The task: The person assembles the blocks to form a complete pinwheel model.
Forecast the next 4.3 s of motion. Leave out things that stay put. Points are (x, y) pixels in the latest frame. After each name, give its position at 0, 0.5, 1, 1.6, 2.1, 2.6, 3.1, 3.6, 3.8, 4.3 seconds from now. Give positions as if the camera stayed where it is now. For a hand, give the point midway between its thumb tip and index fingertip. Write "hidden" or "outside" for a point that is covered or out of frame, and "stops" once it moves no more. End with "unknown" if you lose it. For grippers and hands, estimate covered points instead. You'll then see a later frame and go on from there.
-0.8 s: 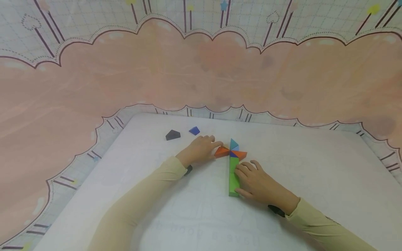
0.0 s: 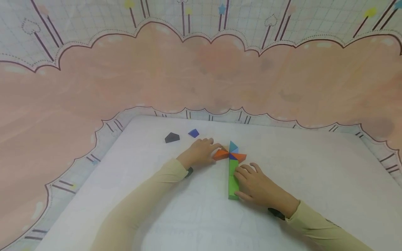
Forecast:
left hand: (215, 154) (214, 155) (211, 155) (214, 151) (213, 152) (214, 152) (213, 152) (193, 139) (189, 134) (188, 131)

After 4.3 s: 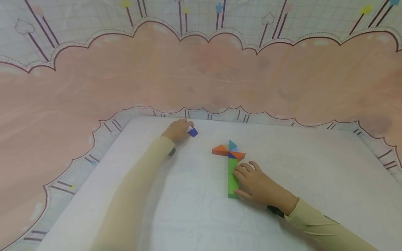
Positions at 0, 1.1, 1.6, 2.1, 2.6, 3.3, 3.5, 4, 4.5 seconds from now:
dark blue quadrilateral block: (193, 132) (197, 143) (199, 140) (199, 139) (199, 140) (201, 152) (204, 157) (215, 162) (218, 160)
left hand: (187, 131) (192, 144) (194, 138) (194, 137) (194, 139) (196, 152) (199, 157) (210, 162) (213, 158)

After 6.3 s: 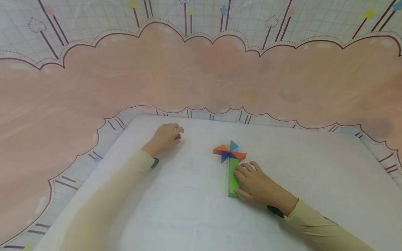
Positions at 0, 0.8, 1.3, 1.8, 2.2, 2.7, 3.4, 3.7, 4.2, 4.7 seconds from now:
dark brown polygon block: (177, 137) (177, 138) (176, 139) (177, 143) (178, 144) (185, 153) (207, 164) (215, 166) (219, 165) (223, 163)
left hand: (178, 137) (171, 136) (169, 137) (170, 142) (175, 141) (179, 150) (200, 162) (207, 164) (210, 168) (214, 167)

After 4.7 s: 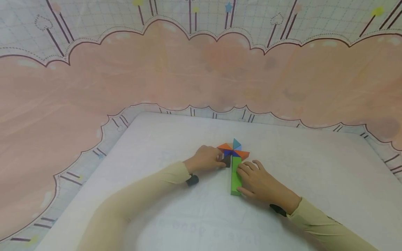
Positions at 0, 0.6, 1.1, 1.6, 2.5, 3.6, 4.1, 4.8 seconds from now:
dark brown polygon block: (226, 161) (228, 161) (227, 160) (227, 160) (223, 161) (221, 160) (221, 168) (229, 164)
left hand: (217, 165) (217, 165) (217, 163) (216, 156) (213, 157) (212, 158) (215, 163) (220, 163)

